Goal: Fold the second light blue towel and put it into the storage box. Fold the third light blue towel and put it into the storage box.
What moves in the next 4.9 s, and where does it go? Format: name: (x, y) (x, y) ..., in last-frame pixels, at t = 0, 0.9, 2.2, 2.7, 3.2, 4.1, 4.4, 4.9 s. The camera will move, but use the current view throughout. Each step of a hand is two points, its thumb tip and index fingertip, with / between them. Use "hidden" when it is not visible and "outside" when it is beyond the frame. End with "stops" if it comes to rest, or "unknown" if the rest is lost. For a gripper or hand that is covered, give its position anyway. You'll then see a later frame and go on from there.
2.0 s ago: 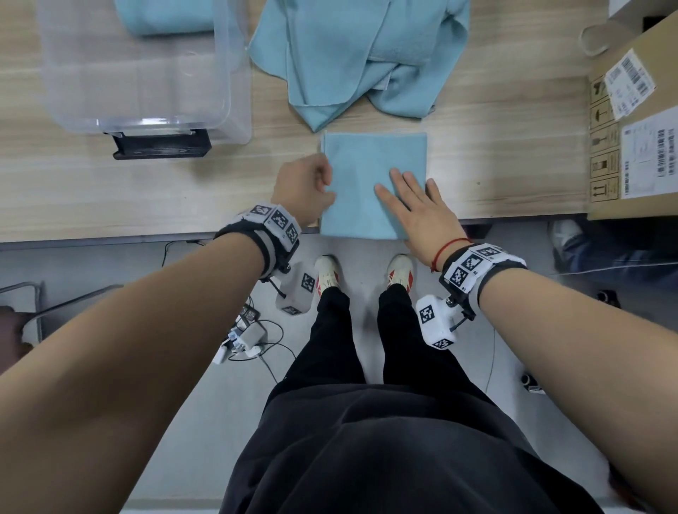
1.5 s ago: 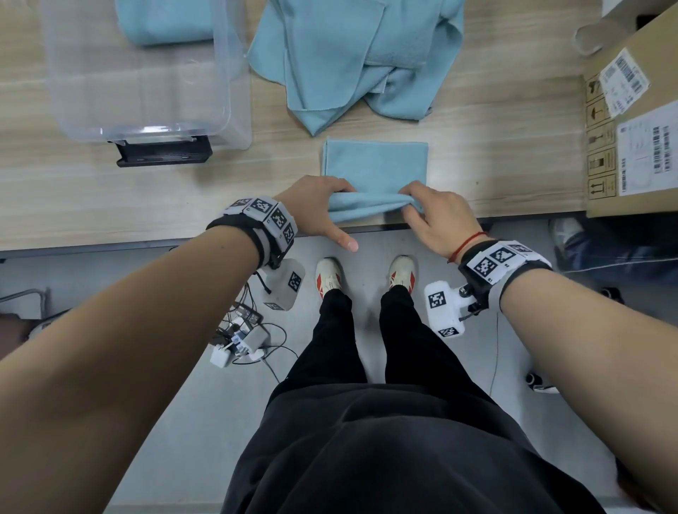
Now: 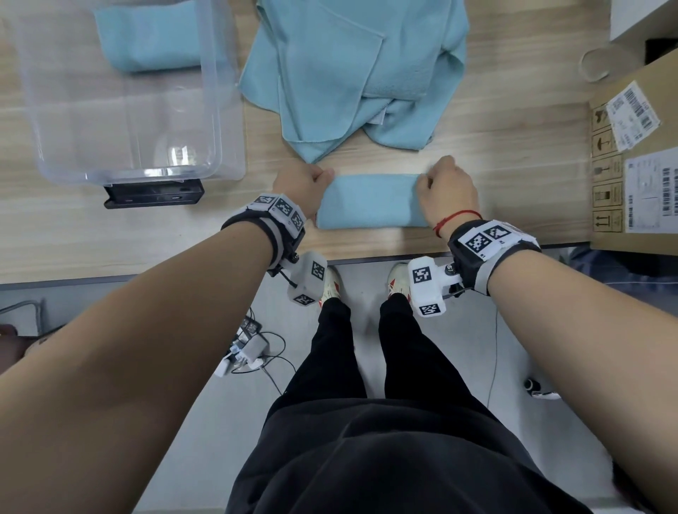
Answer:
light blue towel: (371, 200) (373, 206) (402, 210) (217, 74) outside (137, 14) (155, 20) (145, 27)
left hand: (328, 168)/(311, 192) (365, 206)/(348, 177) (413, 185)/(391, 201) (131, 32)/(131, 12) outside outside (104, 53)/(139, 51) outside/(111, 2)
right hand: (429, 174)/(436, 177) (395, 220)/(406, 177) (404, 228)/(393, 161) (285, 33)/(325, 51) outside outside (191, 29)/(195, 36) outside/(187, 0)

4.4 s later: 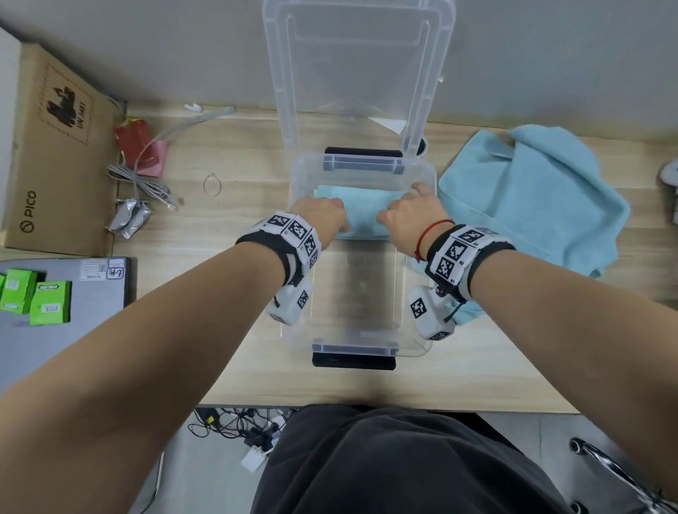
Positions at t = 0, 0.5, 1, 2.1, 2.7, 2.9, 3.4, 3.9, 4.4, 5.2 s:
light blue towel: (540, 201) (540, 201) (540, 201) (618, 181) outside outside (654, 279) outside (594, 316) (515, 356)
left hand: (320, 233)/(340, 229) (340, 205)/(340, 203) (492, 203)/(494, 208) outside outside outside (555, 182)/(536, 238) outside (521, 305)/(492, 307) (445, 346)/(435, 352)
right hand: (399, 228)/(394, 229) (405, 208)/(410, 218) (592, 214)/(639, 180) (641, 203)/(639, 177) outside outside outside outside outside (620, 358)/(629, 378)

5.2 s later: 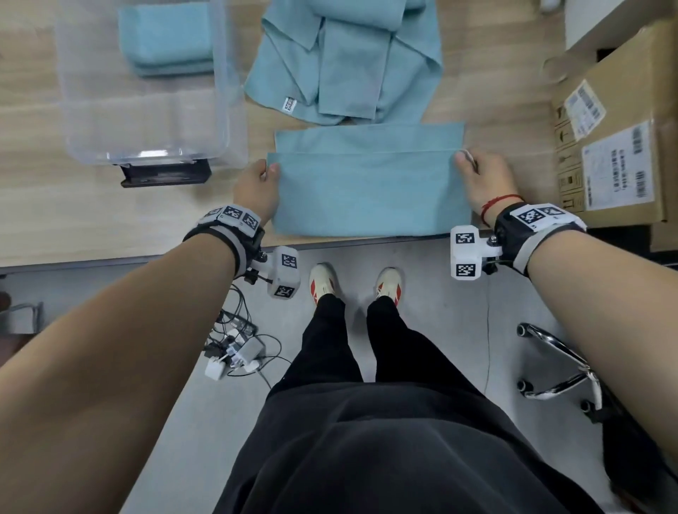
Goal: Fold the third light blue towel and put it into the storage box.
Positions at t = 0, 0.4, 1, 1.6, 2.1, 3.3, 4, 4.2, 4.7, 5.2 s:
light blue towel: (369, 182) (365, 174) (366, 173) (376, 180) (394, 182) (343, 182) (342, 187) (343, 188) (346, 199) (344, 192)
left hand: (274, 164)/(277, 181) (271, 146)/(273, 162) (276, 137)/(276, 155) (346, 186)/(333, 160) (402, 217)/(397, 186) (294, 203)/(305, 204) (304, 213)/(291, 201) (303, 215)/(292, 203) (331, 234)/(333, 222) (315, 222)/(315, 220)
right hand: (460, 156)/(466, 175) (459, 127)/(456, 136) (454, 127)/(466, 146) (437, 181)/(455, 189) (464, 198)/(470, 196) (307, 201)/(317, 204) (358, 209)/(352, 198) (363, 235)/(361, 218) (383, 239)/(372, 230) (384, 210)/(377, 203)

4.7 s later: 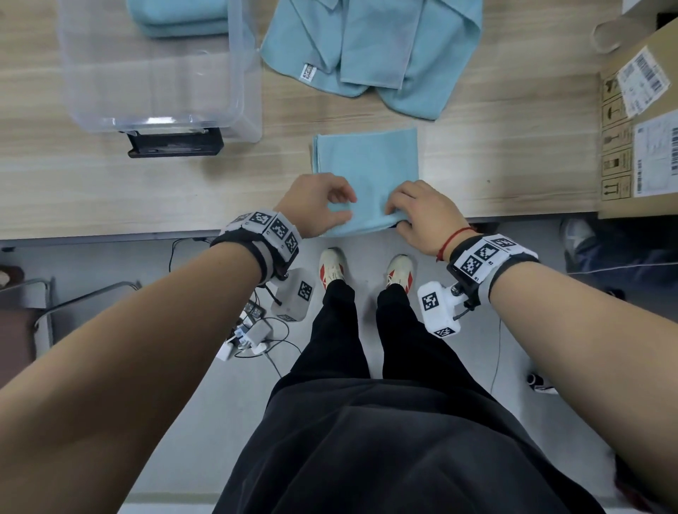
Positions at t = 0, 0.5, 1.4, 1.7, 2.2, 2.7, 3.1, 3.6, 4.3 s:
light blue towel: (367, 178) (365, 170) (365, 155) (364, 151) (362, 146) (365, 152) (372, 169) (401, 199) (287, 10)
left hand: (349, 215)/(352, 202) (333, 202)/(332, 200) (327, 148)/(321, 172) (323, 142)/(306, 168) (326, 138)/(306, 159) (325, 138)/(309, 161) (337, 167)/(322, 141) (365, 186)/(363, 177) outside/(212, 9)
right hand: (404, 222)/(392, 213) (408, 191)/(400, 183) (405, 135)/(405, 147) (405, 128)/(420, 152) (402, 128)/(393, 117) (374, 165)/(369, 130) (402, 181)/(401, 144) (423, 213)/(439, 184) outside

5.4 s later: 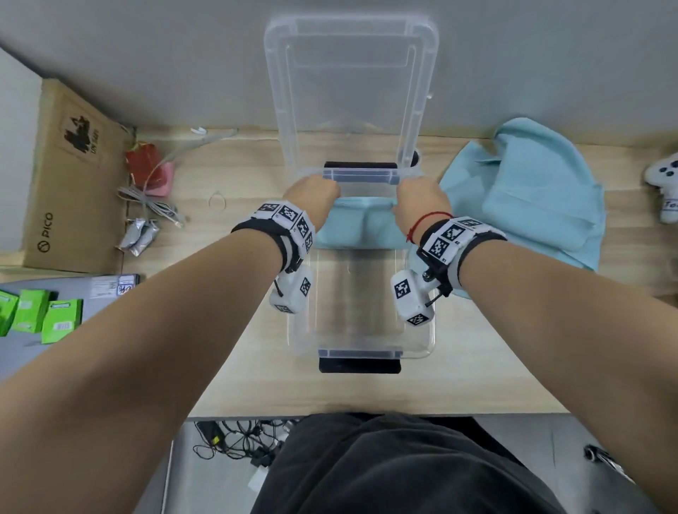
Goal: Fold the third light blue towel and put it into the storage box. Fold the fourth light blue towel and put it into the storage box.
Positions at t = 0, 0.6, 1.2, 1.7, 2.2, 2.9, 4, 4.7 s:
light blue towel: (538, 178) (538, 178) (538, 178) (538, 178) (547, 188) (619, 165) (595, 310) (596, 294)
left hand: (310, 202)/(326, 202) (329, 217)/(350, 217) (320, 219)/(334, 214) (418, 187)/(430, 187) (544, 237)/(564, 202) outside/(661, 166) outside (656, 274)/(591, 311)
right hand: (403, 201)/(409, 196) (390, 201)/(383, 191) (410, 220)/(408, 227) (529, 206)/(535, 176) (577, 251)/(583, 244) outside outside outside

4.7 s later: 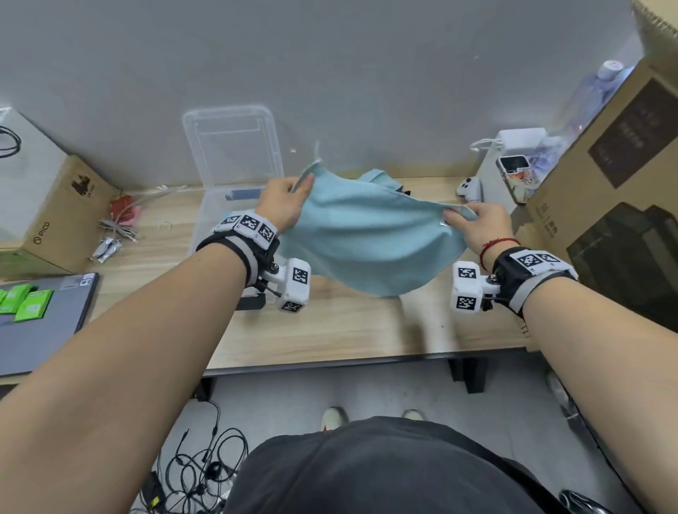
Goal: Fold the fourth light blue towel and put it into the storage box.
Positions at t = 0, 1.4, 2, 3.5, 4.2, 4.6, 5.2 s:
light blue towel: (373, 233) (383, 312) (379, 308) (387, 312) (382, 317) (358, 319) (360, 317)
left hand: (312, 172)/(303, 202) (322, 308)/(318, 325) (317, 287)/(319, 292) (384, 330)/(387, 310) (361, 320)/(363, 316) (326, 314)/(336, 324) (332, 319)/(329, 324)
right hand: (443, 213)/(451, 222) (453, 311)/(452, 319) (440, 279)/(439, 284) (437, 307)/(442, 308) (410, 298)/(416, 298) (347, 309)/(351, 306) (338, 312)/(338, 319)

